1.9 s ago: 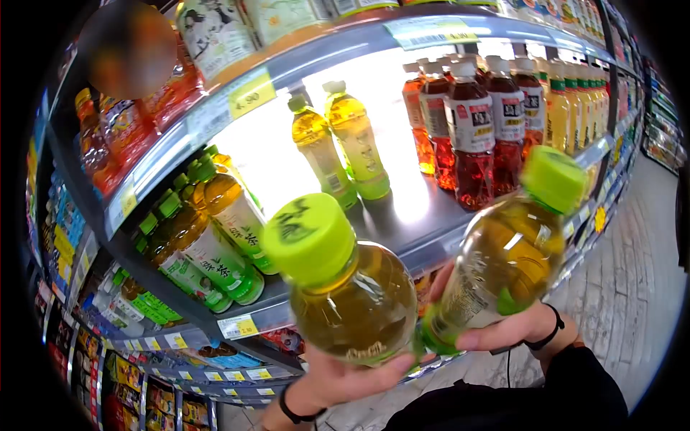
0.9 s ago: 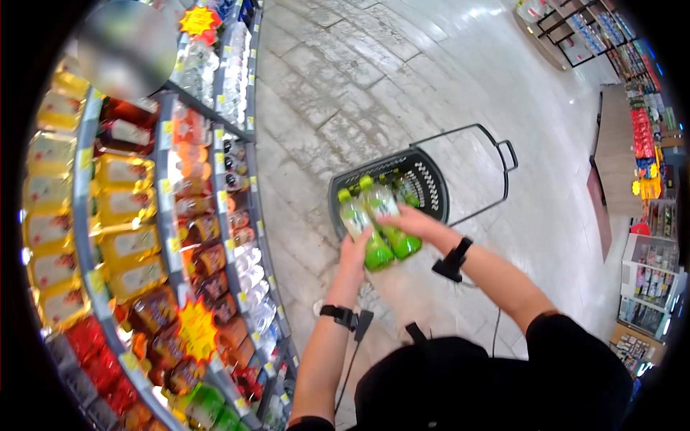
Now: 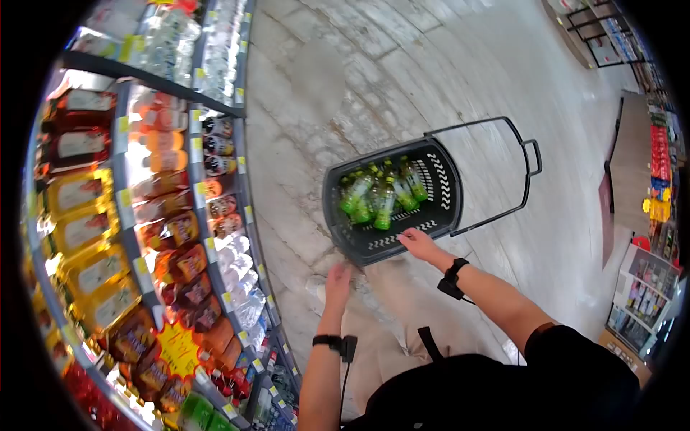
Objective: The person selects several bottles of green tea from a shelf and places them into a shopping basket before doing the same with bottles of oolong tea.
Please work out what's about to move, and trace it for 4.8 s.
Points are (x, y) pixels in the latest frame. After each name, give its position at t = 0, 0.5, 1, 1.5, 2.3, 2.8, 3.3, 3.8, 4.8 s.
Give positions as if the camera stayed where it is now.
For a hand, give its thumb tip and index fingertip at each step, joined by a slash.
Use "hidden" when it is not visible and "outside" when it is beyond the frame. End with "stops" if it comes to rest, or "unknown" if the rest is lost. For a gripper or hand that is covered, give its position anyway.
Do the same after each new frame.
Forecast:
green tea bottle with lime cap: hidden hidden hidden hidden hidden hidden (296, 402) (393, 234) hidden
green tea bottle with lime cap: hidden hidden hidden hidden hidden hidden (351, 412) (415, 226) hidden
left hand: (347, 270)/(341, 264) outside unknown
right hand: (398, 237)/(403, 233) (223, 401)/(230, 393) unknown

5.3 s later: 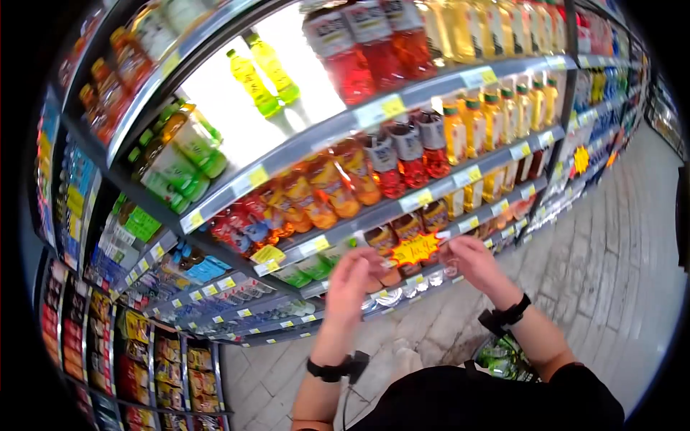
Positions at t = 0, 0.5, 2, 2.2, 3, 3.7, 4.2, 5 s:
green tea bottle with lime cap: (254, 85) (250, 85) (215, 210) (233, 224) (205, 136) (223, 113) (235, 99) (226, 96)
green tea bottle with lime cap: (274, 70) (270, 72) (333, 140) (340, 183) (273, 97) (265, 90) (267, 82) (253, 80)
left hand: (364, 261)/(372, 251) (240, 78)/(225, 80) (175, 210)/(210, 174) (200, 216)/(236, 181) (191, 129)/(191, 118) (242, 124)/(229, 110) (259, 120)/(253, 113) (176, 192)/(160, 188)
right hand: (453, 243)/(444, 248) (241, 81)/(258, 79) (303, 106)/(283, 111) (325, 116)/(283, 142) (226, 74)/(242, 64) (245, 107)/(256, 86) (269, 110)/(274, 101) (186, 159)/(201, 129)

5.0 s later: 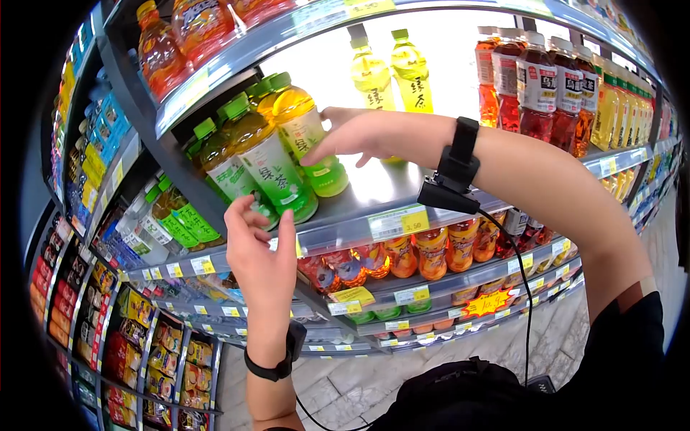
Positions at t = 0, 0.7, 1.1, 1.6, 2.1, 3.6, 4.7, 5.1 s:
wide green tea bottle with white and green label: (270, 162) (268, 163) (230, 195) (241, 168) (266, 159) (269, 172) stops
wide green tea bottle with white and green label: (307, 137) (317, 131) (303, 136) (272, 139) (277, 135) (283, 145) stops
left hand: (283, 215)/(253, 200) (299, 187)/(251, 183) (276, 202)/(227, 194) (282, 197)/(239, 179) (295, 189)/(250, 181) (283, 253)/(282, 259) (435, 314)/(437, 310) (500, 350)/(494, 355)
right hand: (307, 165)/(321, 124) (317, 162)/(334, 132) (308, 166)/(321, 147) (278, 170)/(293, 149) (300, 162)/(303, 136) (357, 237)/(364, 211) (559, 327)/(560, 326) (622, 397)/(617, 401)

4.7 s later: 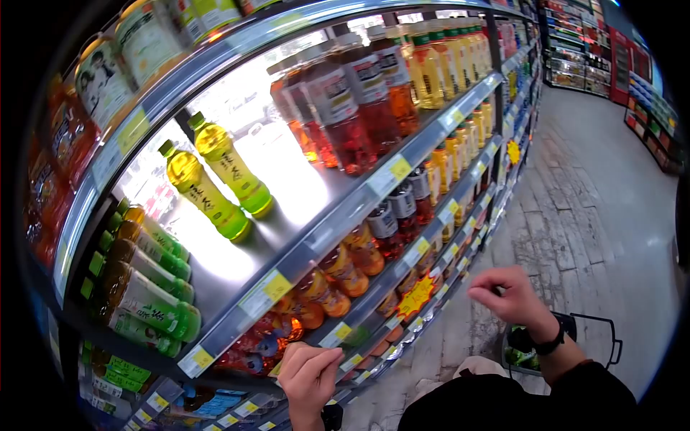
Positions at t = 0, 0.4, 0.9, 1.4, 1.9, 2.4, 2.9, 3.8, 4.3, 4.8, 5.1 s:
black shopping basket: (536, 345) (536, 345) (536, 345) (536, 345) (536, 345) (536, 345) (536, 345) (536, 345) (536, 345) (536, 345) (545, 327)
oolong tea bottle with white cap: (336, 110) (336, 110) (336, 110) (337, 112) (424, 135) (486, 178) (540, 184) (599, 219) (575, 314) (527, 340) (543, 347)
oolong tea bottle with white cap: (370, 93) (370, 93) (370, 93) (370, 93) (370, 93) (370, 93) (369, 89) (580, 211) (538, 288) (524, 330) (520, 326)
left hand: (340, 354)/(336, 352) (424, 348)/(423, 355) (502, 276)/(500, 279) (370, 124)/(325, 130) (482, 172)/(438, 144) (479, 180)/(455, 182) (401, 107)/(364, 104) (587, 224)/(596, 199) (547, 295)/(542, 285) (524, 335)/(523, 323) (510, 326)/(505, 316)
right hand: (473, 293)/(474, 291) (604, 280)/(602, 286) (606, 263)/(606, 269) (555, 245)/(550, 241) (528, 214)/(506, 177) (531, 218)/(486, 170) (580, 227)/(544, 189) (639, 239)/(612, 219) (577, 305)/(577, 305) (538, 344)/(547, 346) (554, 365)/(559, 369)

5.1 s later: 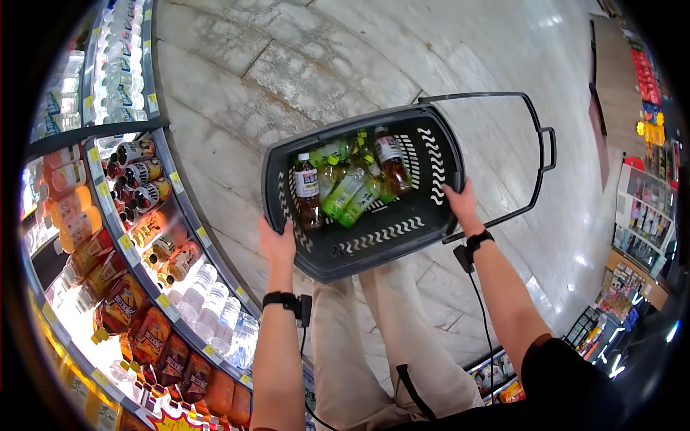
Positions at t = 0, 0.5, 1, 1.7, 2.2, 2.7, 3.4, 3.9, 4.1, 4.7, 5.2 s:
black shopping basket: (363, 191) (291, 169) (225, 158) (218, 142) stops
left hand: (289, 221)/(263, 211) (218, 202)/(199, 199) (194, 232)/(171, 231) unknown
right hand: (444, 185)/(457, 178) (397, 139)/(403, 137) (341, 126)/(356, 111) unknown

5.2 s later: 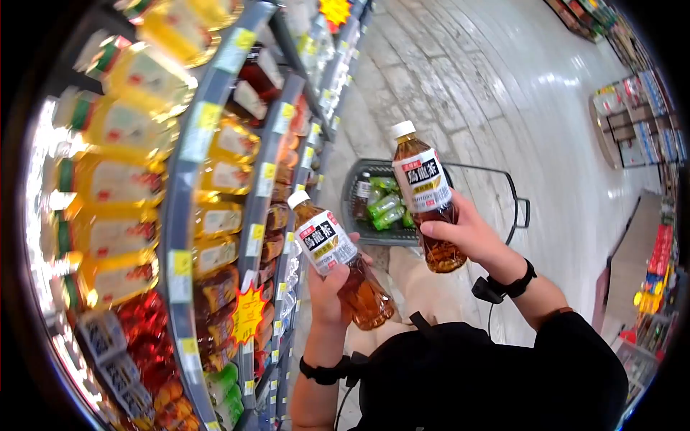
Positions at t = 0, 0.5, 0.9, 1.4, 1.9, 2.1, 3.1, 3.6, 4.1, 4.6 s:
oolong tea bottle with white cap: (427, 197) (444, 208) (439, 198) (442, 180) hidden hidden hidden hidden hidden hidden
oolong tea bottle with white cap: (340, 261) (414, 207) (427, 198) (428, 182) hidden hidden hidden hidden hidden hidden
left hand: (341, 263)/(340, 234) (411, 218)/(410, 219) (427, 212)/(416, 213) (406, 231)/(404, 234) (251, 377)/(270, 364) unknown
right hand: (421, 231)/(419, 199) (438, 214)/(435, 218) (435, 210)/(443, 209) (440, 229)/(441, 229) (363, 268)/(349, 243) outside/(208, 414) unknown

